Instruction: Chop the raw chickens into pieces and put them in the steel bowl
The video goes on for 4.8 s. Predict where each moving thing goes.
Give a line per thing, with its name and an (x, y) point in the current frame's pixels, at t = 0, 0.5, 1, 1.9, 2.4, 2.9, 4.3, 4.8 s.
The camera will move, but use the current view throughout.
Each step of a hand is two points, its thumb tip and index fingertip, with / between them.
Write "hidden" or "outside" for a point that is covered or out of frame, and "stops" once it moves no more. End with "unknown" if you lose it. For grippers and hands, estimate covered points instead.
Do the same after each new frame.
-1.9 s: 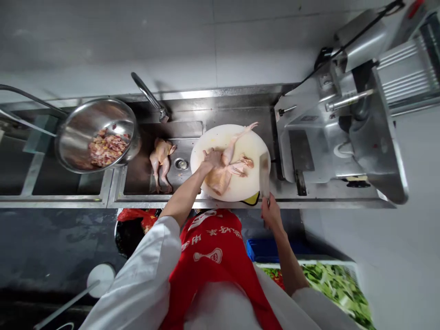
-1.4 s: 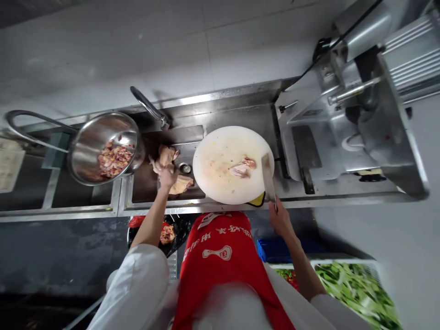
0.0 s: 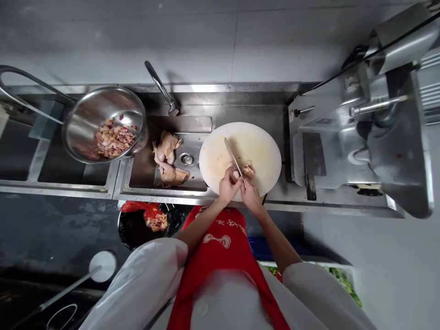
steel cleaver: (233, 159) (238, 159) (254, 160) (224, 151) (233, 153) (244, 156) (232, 104) (221, 160)
raw chicken wing piece: (241, 171) (238, 171) (229, 172) (222, 171) (218, 170) hidden (217, 168) (209, 170)
left hand: (241, 178)/(237, 172) (239, 180)/(238, 179) (221, 169)/(218, 174) (220, 176)/(218, 179) (216, 177)/(213, 177) unknown
right hand: (241, 182)/(241, 177) (246, 181)/(244, 180) (257, 186)/(254, 186) (232, 175)/(232, 174) (241, 173)/(241, 173) (247, 176)/(247, 176) (237, 159)/(238, 153) (233, 176)/(233, 181)

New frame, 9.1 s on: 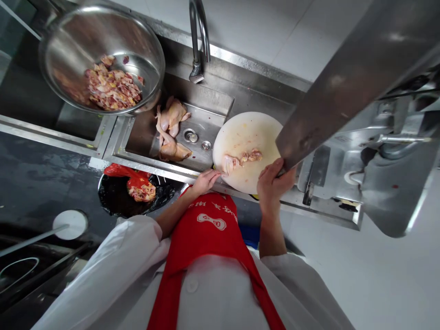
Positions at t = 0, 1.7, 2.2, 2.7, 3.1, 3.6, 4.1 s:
steel cleaver: hidden (235, 149) (236, 166) (250, 149) (268, 125) (251, 149) (247, 154)
raw chicken wing piece: (232, 162) (225, 164) (228, 166) (231, 163) (234, 161) (233, 155) (227, 171)
left hand: (219, 177)/(222, 174) (222, 167)/(219, 167) (227, 166)/(222, 168) unknown

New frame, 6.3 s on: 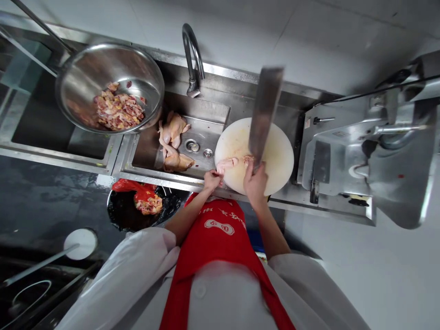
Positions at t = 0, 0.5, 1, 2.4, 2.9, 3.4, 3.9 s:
steel cleaver: (264, 115) (241, 136) hidden (248, 147) (239, 152) (231, 154) (253, 132)
raw chicken wing piece: (228, 164) (227, 166) (224, 168) (224, 167) (223, 166) (218, 168) (229, 164)
left hand: (225, 174)/(220, 175) (226, 175)/(221, 175) (225, 176)/(220, 176) (216, 172)/(216, 172) (217, 170)/(215, 171) (216, 169)/(215, 170) (215, 162)/(217, 162)

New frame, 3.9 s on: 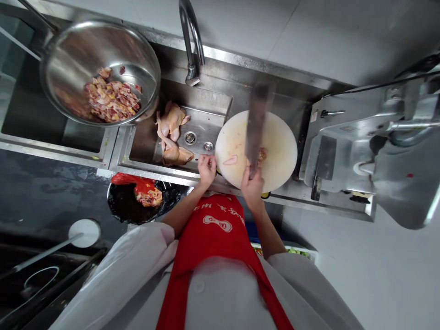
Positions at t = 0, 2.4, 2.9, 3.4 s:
steel cleaver: (256, 126) (242, 151) (244, 162) (245, 172)
right hand: (245, 169)/(248, 169) (224, 176)/(224, 187) unknown

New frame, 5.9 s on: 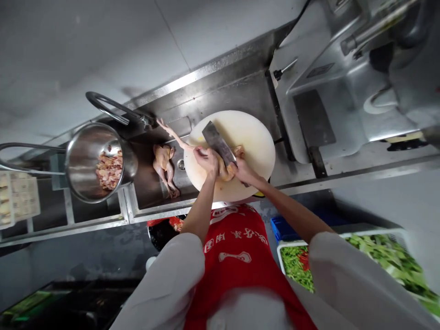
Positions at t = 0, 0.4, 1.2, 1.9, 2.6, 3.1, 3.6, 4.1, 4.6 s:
steel cleaver: (219, 144) (218, 146) (215, 149) (210, 193) (222, 195) (223, 198) (218, 165) (205, 180) (213, 171)
raw chicken half with leg and foot: (219, 164) (219, 165) (215, 177) (210, 187) (210, 190) (213, 192) (204, 198) (201, 197) (198, 194)
left hand: (208, 151)/(202, 147) (209, 152)/(205, 149) (203, 168)/(195, 173) (190, 193)/(186, 198) (193, 196)/(191, 203) (199, 201)/(196, 209) (194, 211)/(193, 219) (190, 205)/(189, 210) (183, 201)/(183, 205)

